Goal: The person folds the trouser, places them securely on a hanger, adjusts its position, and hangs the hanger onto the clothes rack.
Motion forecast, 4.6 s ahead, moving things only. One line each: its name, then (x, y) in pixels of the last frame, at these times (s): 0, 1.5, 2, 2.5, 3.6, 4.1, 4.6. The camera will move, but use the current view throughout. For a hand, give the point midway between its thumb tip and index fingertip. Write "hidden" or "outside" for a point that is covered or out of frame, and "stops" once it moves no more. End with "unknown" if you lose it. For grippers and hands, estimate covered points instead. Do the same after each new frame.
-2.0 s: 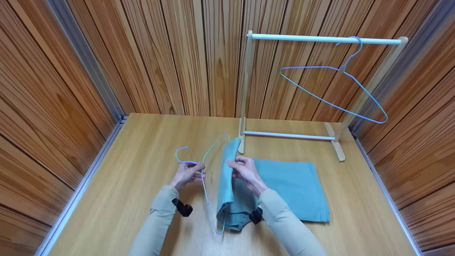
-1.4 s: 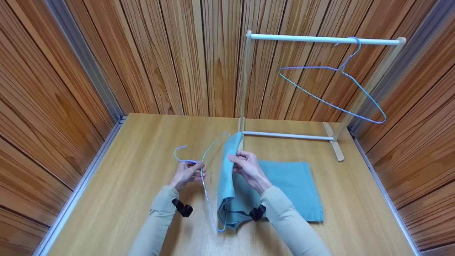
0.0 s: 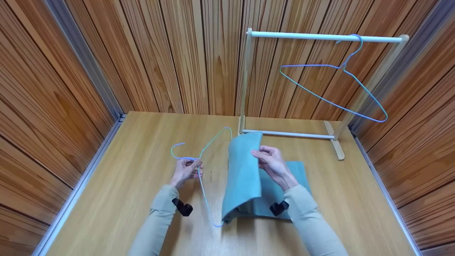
teal trousers: (255, 181) (271, 176) (263, 183) (259, 188) (260, 187) (259, 188) (263, 187)
blue wire hanger: (203, 169) (213, 170) (207, 173) stops
left hand: (206, 163) (215, 164) (208, 166) stops
right hand: (256, 152) (297, 152) (292, 169) (284, 180) (289, 168) (284, 180) (292, 175)

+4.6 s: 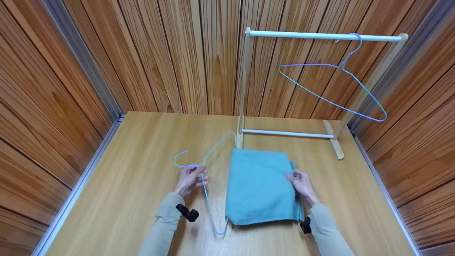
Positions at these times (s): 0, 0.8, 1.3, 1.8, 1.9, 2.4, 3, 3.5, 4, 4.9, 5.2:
blue wire hanger: (207, 176) (212, 176) (211, 177) (211, 177) (210, 177) (211, 177) (212, 178) (212, 178) (212, 178) (223, 171) (230, 166)
left hand: (209, 168) (215, 168) (214, 168) (214, 169) (214, 169) (214, 169) (215, 170) (214, 170) (215, 169) (228, 161) (235, 155)
right hand: (291, 175) (298, 180) (297, 191) (298, 188) (296, 183) (296, 173) (298, 182) (301, 199) (301, 194) (297, 192) (283, 186)

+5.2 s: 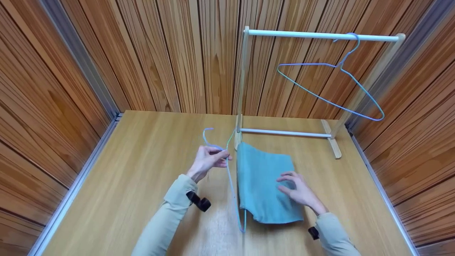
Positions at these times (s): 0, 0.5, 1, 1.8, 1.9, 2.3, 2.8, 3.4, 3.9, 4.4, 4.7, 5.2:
teal trousers: (267, 186) (271, 185) (273, 186) (278, 179) (279, 178) (278, 172) (280, 157) (287, 144) (284, 132) (281, 122) stops
blue wire hanger: (229, 165) (247, 156) (259, 152) (273, 142) (274, 141) (280, 134) (287, 114) (296, 91) (294, 80) (293, 70) (289, 75) (290, 77)
left hand: (233, 154) (253, 146) (263, 139) (273, 126) (274, 126) (277, 122) (271, 120) (260, 124) unknown
right hand: (281, 185) (257, 168) (260, 158) (275, 147) (276, 145) (283, 139) (294, 125) (310, 98) unknown

